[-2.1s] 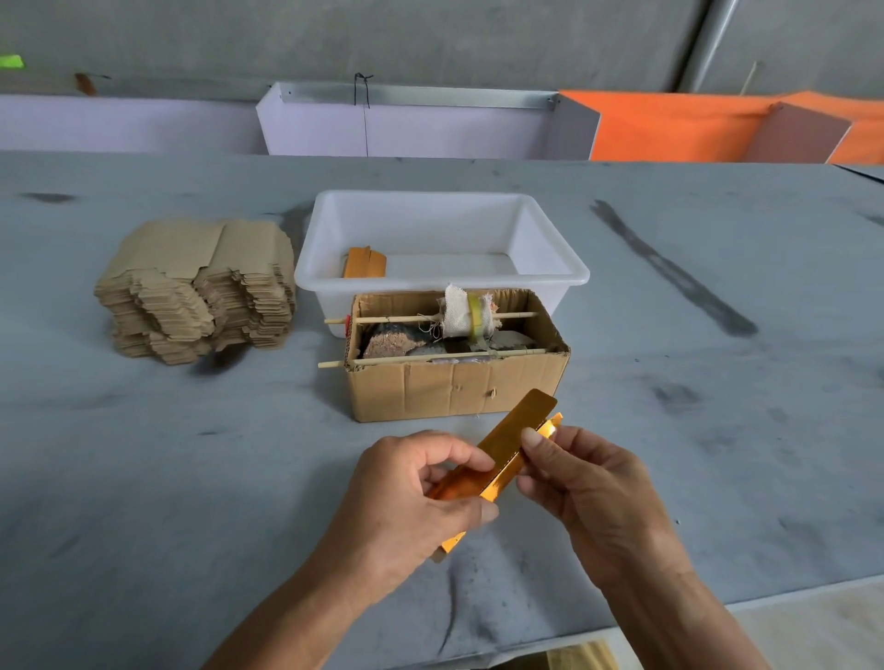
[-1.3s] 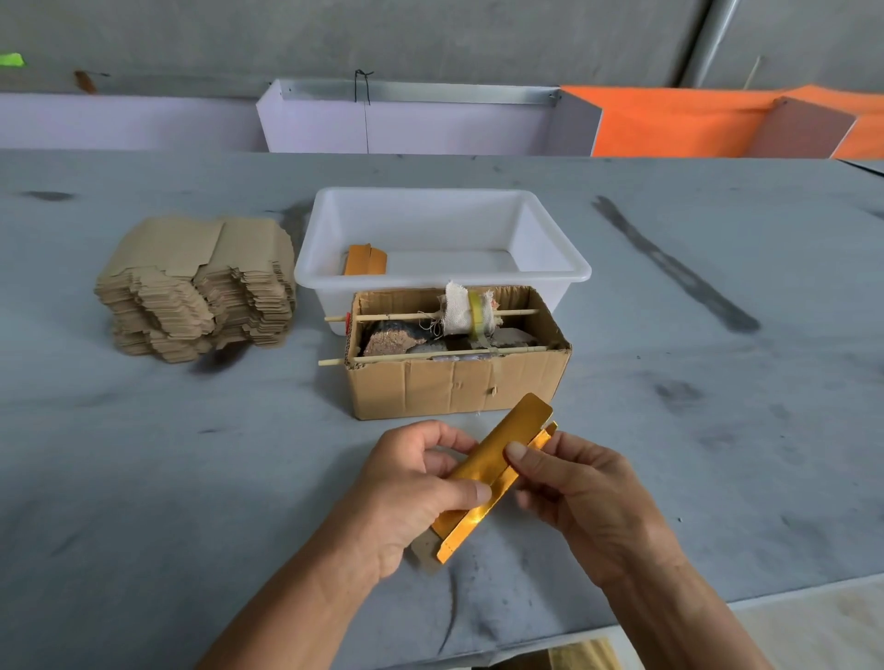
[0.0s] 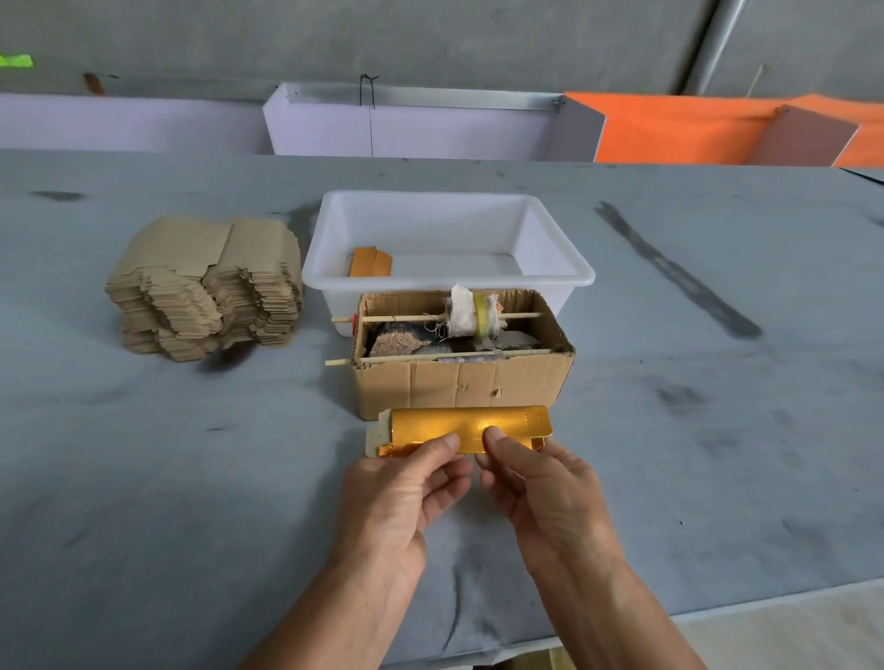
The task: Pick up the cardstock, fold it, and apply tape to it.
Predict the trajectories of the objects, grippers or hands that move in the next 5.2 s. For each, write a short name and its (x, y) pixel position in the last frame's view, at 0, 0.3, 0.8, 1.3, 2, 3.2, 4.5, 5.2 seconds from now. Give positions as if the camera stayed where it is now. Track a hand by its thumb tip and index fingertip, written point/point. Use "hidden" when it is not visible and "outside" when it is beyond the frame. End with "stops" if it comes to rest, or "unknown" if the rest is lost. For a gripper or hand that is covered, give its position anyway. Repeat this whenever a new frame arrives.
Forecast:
gold cardstock box blank: (463, 430) (460, 428) (462, 425) (424, 425) (404, 433) (401, 431) (400, 433) (441, 424)
small piece of clear tape: hidden hidden hidden hidden (501, 374) (496, 376) (497, 385) (452, 452)
left hand: (461, 442)/(457, 448) (459, 440)/(452, 440) (462, 441)/(456, 439) (425, 436)/(418, 432) (401, 445)/(394, 438) (400, 439)/(393, 432) (402, 441)/(393, 436) (442, 436)/(436, 430)
right hand: (479, 435)/(490, 436) (489, 435)/(499, 439) (498, 422)/(507, 428) (525, 367)/(525, 376) (495, 387)/(497, 399) (490, 395)/(494, 412) (500, 400)/(494, 418) (431, 480)/(448, 494)

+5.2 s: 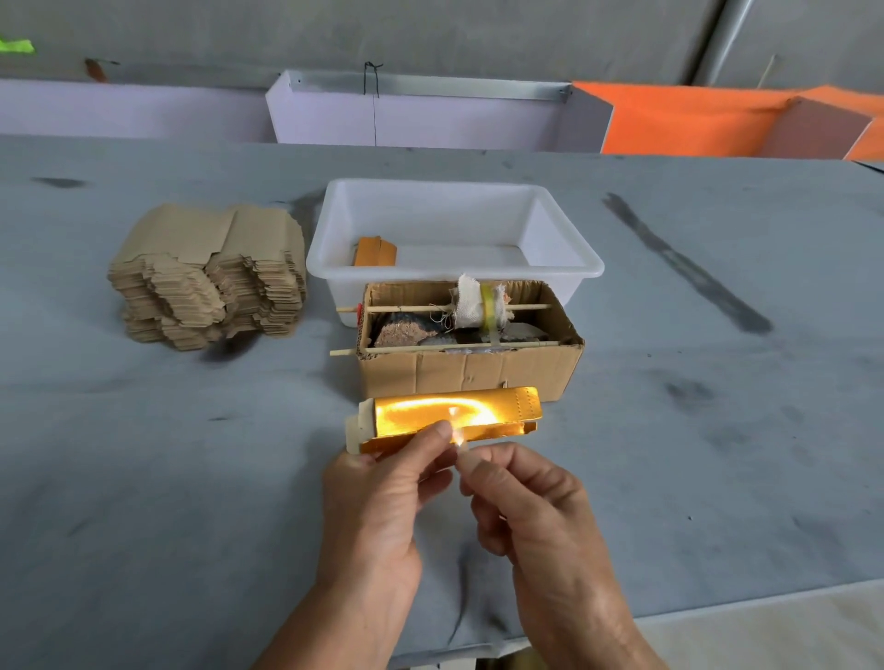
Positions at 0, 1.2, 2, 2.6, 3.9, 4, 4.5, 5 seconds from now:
small piece of clear tape: (460, 443) (459, 445) (461, 441) (464, 436) (463, 424) stops
left hand: (448, 428)/(442, 422) (455, 428)/(444, 431) (456, 427)/(447, 428) (458, 425)/(446, 423) (455, 426)/(442, 414) (455, 426)/(442, 414) (479, 423)/(464, 412) (461, 408)/(451, 412)
right hand: (439, 472)/(456, 486) (461, 454)/(453, 473) (456, 445)/(455, 468) (457, 443)/(462, 472) (460, 427)/(459, 459) (461, 425)/(460, 459) (455, 433)/(464, 462) (453, 449)/(452, 452)

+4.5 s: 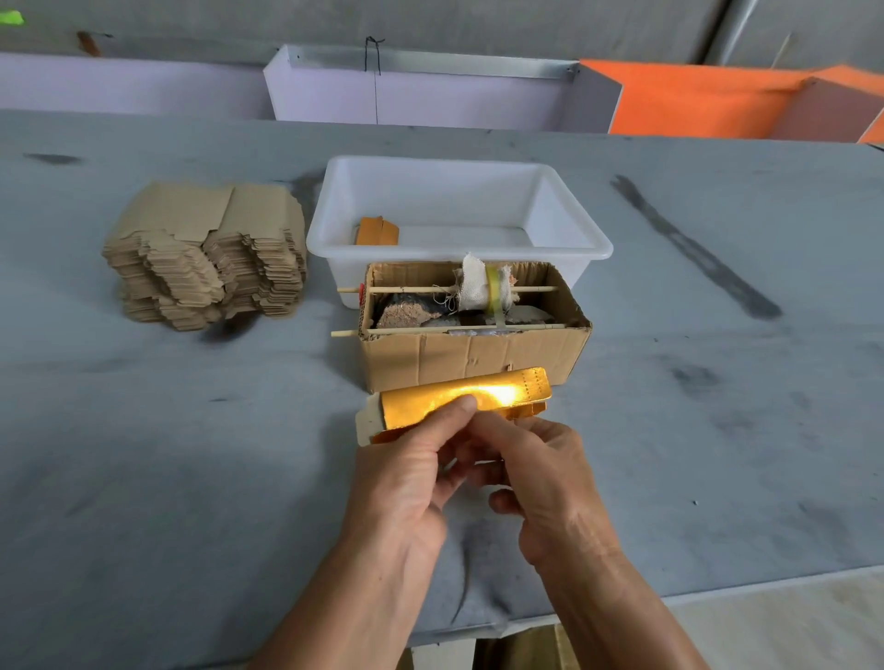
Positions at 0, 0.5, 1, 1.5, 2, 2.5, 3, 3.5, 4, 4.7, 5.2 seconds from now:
gold cardstock box blank: (457, 399) (455, 390) (467, 395) (456, 390) (477, 390) (487, 402) (486, 392) (513, 390) (507, 386) (521, 380) (502, 391)
small piece of clear tape: (468, 408) (469, 409) (481, 413) (475, 401) (492, 396) hidden hidden hidden hidden hidden hidden
left hand: (483, 406)/(467, 395) (465, 391)/(455, 394) (473, 393)/(441, 384) (468, 390)/(446, 384) (456, 392)/(444, 396) (462, 416)/(448, 410) (460, 417)/(446, 406) (496, 418)/(477, 396) (498, 432)/(473, 383) (491, 422)/(479, 396) (476, 418)/(489, 423)
right hand: (459, 416)/(467, 445) (457, 432)/(456, 434) (468, 406)/(469, 414) (475, 422)/(463, 440) (474, 409)/(478, 432) (490, 403)/(507, 432) (493, 406)/(511, 419) (539, 410)/(513, 348) (552, 403)/(519, 353) (536, 391)/(522, 352) (541, 361)/(508, 363)

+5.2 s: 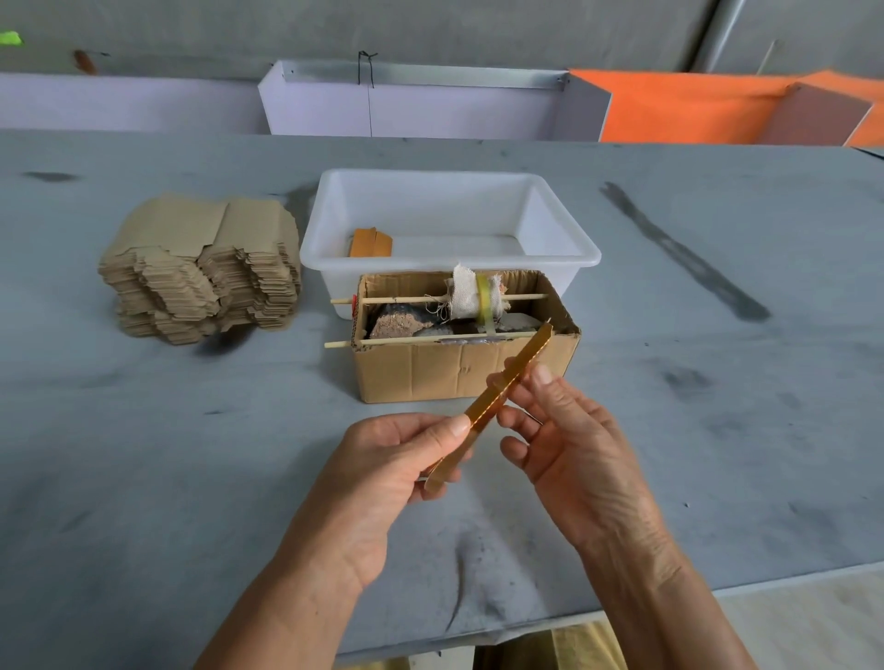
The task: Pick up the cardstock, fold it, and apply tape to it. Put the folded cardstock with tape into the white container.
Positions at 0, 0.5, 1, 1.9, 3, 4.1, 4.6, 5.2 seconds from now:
gold cardstock box blank: (492, 398) (491, 389) (471, 384) (399, 169) (370, 255) (373, 244) stops
left hand: (466, 425)/(480, 430) (462, 429)/(445, 380) (433, 409)/(416, 386) (339, 239)/(339, 229) (346, 257)/(342, 232) (392, 301)/(389, 276) (387, 322)/(391, 315) (298, 303)/(302, 297)
right hand: (529, 368)/(498, 370) (495, 395)/(499, 417) (510, 355)/(505, 381) (407, 169)/(409, 169) (378, 253)/(379, 256) (573, 277)/(567, 283) (489, 361)/(485, 377) (213, 221)/(225, 197)

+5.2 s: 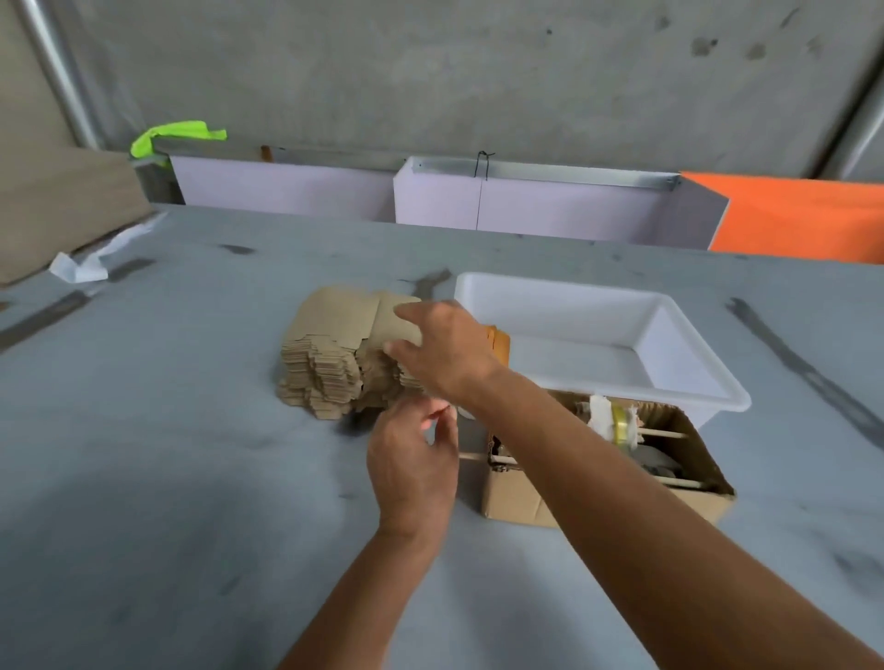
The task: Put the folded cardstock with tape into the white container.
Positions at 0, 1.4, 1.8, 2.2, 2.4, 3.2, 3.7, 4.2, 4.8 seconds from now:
gold cardstock box blank: (394, 325) (394, 263) (486, 395) (557, 482) (579, 510) (581, 535) (597, 513) (583, 512) (594, 564)
left hand: (441, 411)/(446, 406) (393, 367)/(396, 361) (434, 379)/(429, 382) (511, 469)/(506, 478) (536, 506)/(541, 496) (540, 528)/(546, 516) (563, 570)/(557, 559) (549, 529)/(551, 528) (540, 565)/(547, 580)
right hand: (388, 333)/(396, 309) (440, 298)/(450, 299) (559, 432)/(564, 428) (672, 539)/(645, 536) (685, 566)/(666, 560) (669, 561)/(659, 537) (640, 575)/(656, 602) (631, 569)/(634, 585) (670, 605)/(734, 534)

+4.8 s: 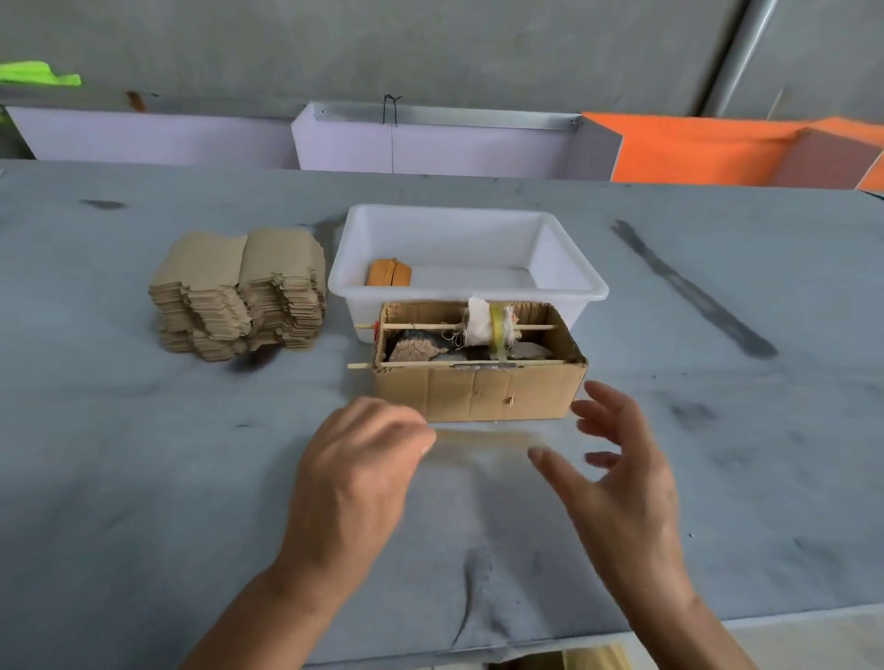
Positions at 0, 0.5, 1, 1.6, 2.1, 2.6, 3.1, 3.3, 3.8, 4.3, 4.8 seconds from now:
gold cardstock box blank: (477, 441) (465, 484) (464, 483) (465, 482) (470, 480) (472, 476) (468, 481) (467, 471) (471, 482) (469, 500) (472, 507)
left hand: (411, 435)/(418, 446) (420, 532)/(424, 540) (444, 505)/(421, 525) (438, 494)/(405, 510) (438, 531)/(442, 550) (402, 530)/(433, 515) (448, 521)/(426, 529) (436, 452)/(426, 425) (443, 440)/(435, 416) (448, 452)/(453, 455) (419, 479)/(439, 487)
right hand: (527, 451)/(573, 385) (511, 524)/(505, 531) (497, 489)/(493, 499) (496, 505)/(518, 503) (518, 505)/(498, 513) (539, 527)/(509, 509) (515, 448)/(502, 425) (500, 446)/(486, 428) (504, 463)/(490, 429) (505, 455)/(492, 454) (512, 477)/(505, 476)

